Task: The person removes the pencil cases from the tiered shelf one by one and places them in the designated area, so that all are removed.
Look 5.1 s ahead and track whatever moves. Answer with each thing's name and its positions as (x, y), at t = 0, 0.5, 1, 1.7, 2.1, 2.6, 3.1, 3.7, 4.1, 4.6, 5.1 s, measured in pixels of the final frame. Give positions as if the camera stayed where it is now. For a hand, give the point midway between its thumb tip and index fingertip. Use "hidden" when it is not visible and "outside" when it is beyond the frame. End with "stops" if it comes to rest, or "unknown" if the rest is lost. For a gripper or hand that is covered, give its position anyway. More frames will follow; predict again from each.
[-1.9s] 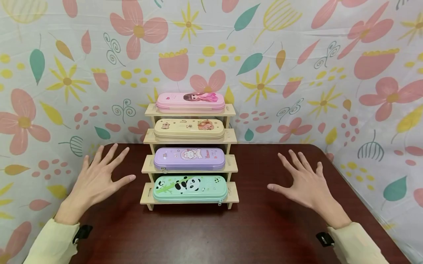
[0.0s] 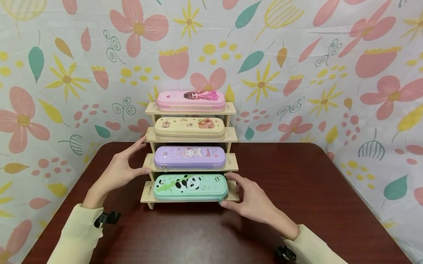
mint green panda pencil case: (190, 186) (191, 186) (191, 187) (192, 188) (193, 188) (194, 188) (194, 188) (197, 189) (201, 191) (209, 189) (225, 186)
right hand: (229, 190) (223, 187) (223, 186) (222, 187) (224, 188) (224, 189) (223, 189) (226, 189) (229, 190) (239, 188) (257, 184)

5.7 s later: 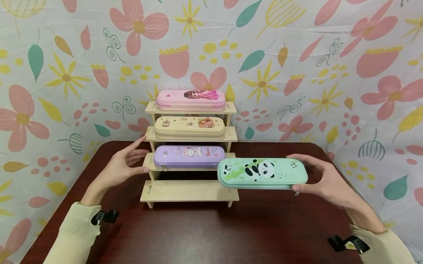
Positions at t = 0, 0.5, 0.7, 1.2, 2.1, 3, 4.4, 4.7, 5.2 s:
mint green panda pencil case: (262, 173) (283, 162) (285, 160) (282, 159) (278, 160) (278, 160) (277, 154) stops
right hand: (296, 172) (315, 162) (316, 159) (308, 158) (303, 158) (303, 159) (303, 153) (304, 152) (310, 154)

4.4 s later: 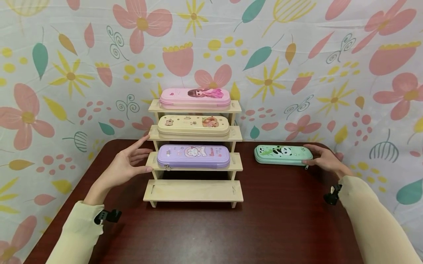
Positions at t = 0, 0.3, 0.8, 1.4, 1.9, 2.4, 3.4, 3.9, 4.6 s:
right hand: (310, 153) (311, 153) (318, 155) (300, 163) (282, 163) (253, 159) (226, 156) (226, 158) (227, 159)

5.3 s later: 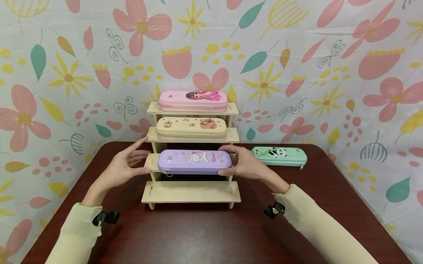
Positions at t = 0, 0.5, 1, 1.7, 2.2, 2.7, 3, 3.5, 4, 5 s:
purple bunny pencil case: (194, 161) (195, 162) (197, 162) (199, 163) (204, 165) (218, 165) (229, 165) (247, 165) (268, 165) (288, 179)
right hand: (225, 162) (225, 162) (226, 162) (229, 162) (234, 163) (249, 163) (261, 163) (279, 164) (302, 165) (318, 179)

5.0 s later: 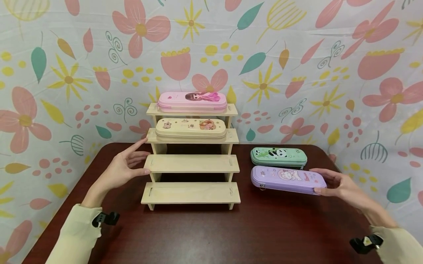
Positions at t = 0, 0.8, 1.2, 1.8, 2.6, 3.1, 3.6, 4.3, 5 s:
purple bunny pencil case: (288, 180) (286, 179) (287, 176) (287, 175) stops
right hand: (318, 180) (315, 179) (315, 176) (314, 174) (313, 171) (313, 170) (313, 170) (314, 166) (285, 153)

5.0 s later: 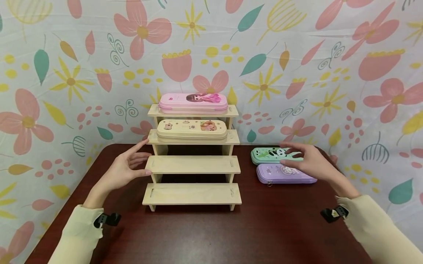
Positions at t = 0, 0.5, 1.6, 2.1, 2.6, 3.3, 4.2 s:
right hand: (286, 154) (257, 139) (226, 128) (222, 129) stops

